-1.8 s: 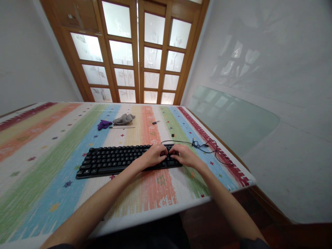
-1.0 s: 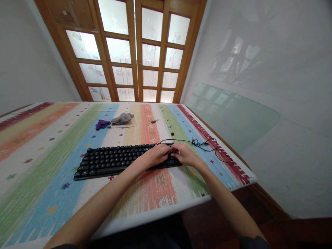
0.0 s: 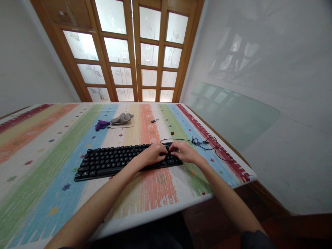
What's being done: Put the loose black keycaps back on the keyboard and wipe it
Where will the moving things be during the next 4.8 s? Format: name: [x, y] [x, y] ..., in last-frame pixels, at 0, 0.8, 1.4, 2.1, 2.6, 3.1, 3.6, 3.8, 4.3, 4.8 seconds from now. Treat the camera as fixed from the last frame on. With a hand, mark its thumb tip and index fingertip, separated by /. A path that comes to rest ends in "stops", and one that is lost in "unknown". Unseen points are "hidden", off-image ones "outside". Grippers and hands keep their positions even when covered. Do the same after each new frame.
black keycap: [172, 133] [172, 133] [172, 133] [172, 133] [172, 132] [174, 150] [173, 151] hidden hidden hidden
left hand: [165, 156]/[169, 158] [165, 156]/[167, 159] [164, 154]/[168, 155] [171, 161]/[174, 153] [170, 160]/[172, 157] [170, 159]/[174, 151] [170, 158]/[174, 155] stops
right hand: [172, 154]/[170, 153] [173, 153]/[170, 155] [173, 153]/[170, 158] [180, 137]/[176, 135] [172, 134]/[170, 133] [176, 154]/[174, 154] [176, 154]/[173, 153] stops

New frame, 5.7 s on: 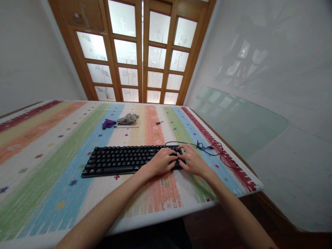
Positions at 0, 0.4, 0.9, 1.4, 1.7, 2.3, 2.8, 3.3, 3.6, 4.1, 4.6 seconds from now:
gray cloth: [129, 119] [129, 119] [129, 119] [132, 118] [132, 118] [124, 104] [113, 144] [103, 142] [105, 146] [103, 154] [101, 146]
left hand: [176, 162]/[179, 160] [172, 161]/[176, 157] [138, 123]/[138, 115] [131, 122]/[127, 115] [127, 123]/[129, 120] [113, 109]/[116, 106] [126, 153]/[130, 154] [107, 176]/[89, 157] [103, 176]/[89, 159] [100, 177]/[82, 158] [102, 176]/[85, 157]
right hand: [178, 159]/[176, 159] [177, 161]/[175, 158] [177, 163]/[175, 156] [178, 165]/[176, 156] [178, 164]/[176, 156] [176, 160]/[175, 155] [119, 159]/[119, 133] [104, 150]/[104, 144] [95, 155]/[95, 149] [85, 173]/[86, 163] [97, 155]/[94, 151]

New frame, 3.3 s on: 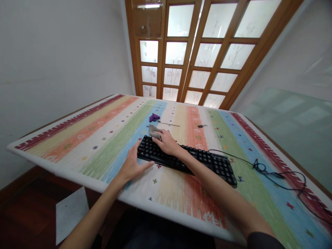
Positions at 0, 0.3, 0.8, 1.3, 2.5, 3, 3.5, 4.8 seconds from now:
gray cloth: [156, 132] [155, 135] [152, 141] [155, 134] [170, 133] [169, 144] [170, 149] [202, 137]
left hand: [151, 161]/[141, 141] [147, 160]/[140, 142] [145, 160]/[136, 140] [147, 159]/[138, 140] [148, 161]/[146, 146] stops
right hand: [152, 139]/[152, 134] [143, 140]/[144, 136] [136, 153]/[137, 145] [147, 141]/[145, 137] [161, 140]/[159, 134] [154, 152]/[154, 144] [168, 152]/[165, 158] [188, 143]/[183, 138]

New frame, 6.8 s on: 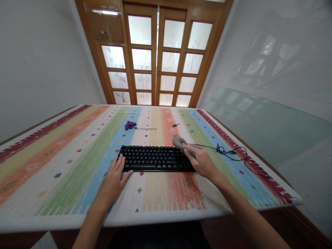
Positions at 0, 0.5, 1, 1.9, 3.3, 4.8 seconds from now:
gray cloth: [183, 145] [187, 152] [191, 164] [199, 158] [171, 174] [149, 124]
right hand: [184, 150]/[179, 148] [179, 161]/[176, 152] [185, 177]/[179, 165] [196, 170]/[190, 159] [177, 179]/[172, 183] [211, 145]/[209, 135]

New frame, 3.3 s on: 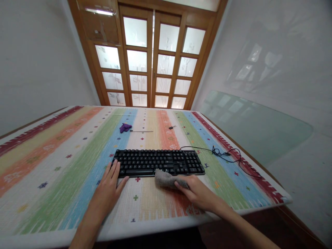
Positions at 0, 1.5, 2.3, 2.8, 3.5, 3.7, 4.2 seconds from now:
black keyboard: [158, 163] [158, 163] [158, 163] [158, 163] [167, 162] [178, 160] [207, 145]
gray cloth: [169, 180] [146, 127] stops
black keyboard cable: [226, 154] [226, 154] [201, 141] [170, 143] [182, 142] [196, 144] [228, 144]
left hand: [126, 178]/[120, 162] [124, 179]/[119, 161] [123, 178]/[119, 162] [124, 176]/[111, 163] [133, 169]/[126, 156] [138, 168]/[135, 157] [140, 163]/[140, 156]
right hand: [175, 185]/[170, 188] [207, 147]/[205, 137] [196, 136]/[193, 136] [169, 153]/[168, 151] [180, 179]/[174, 151] [193, 179]/[190, 152] [206, 156]/[218, 145]

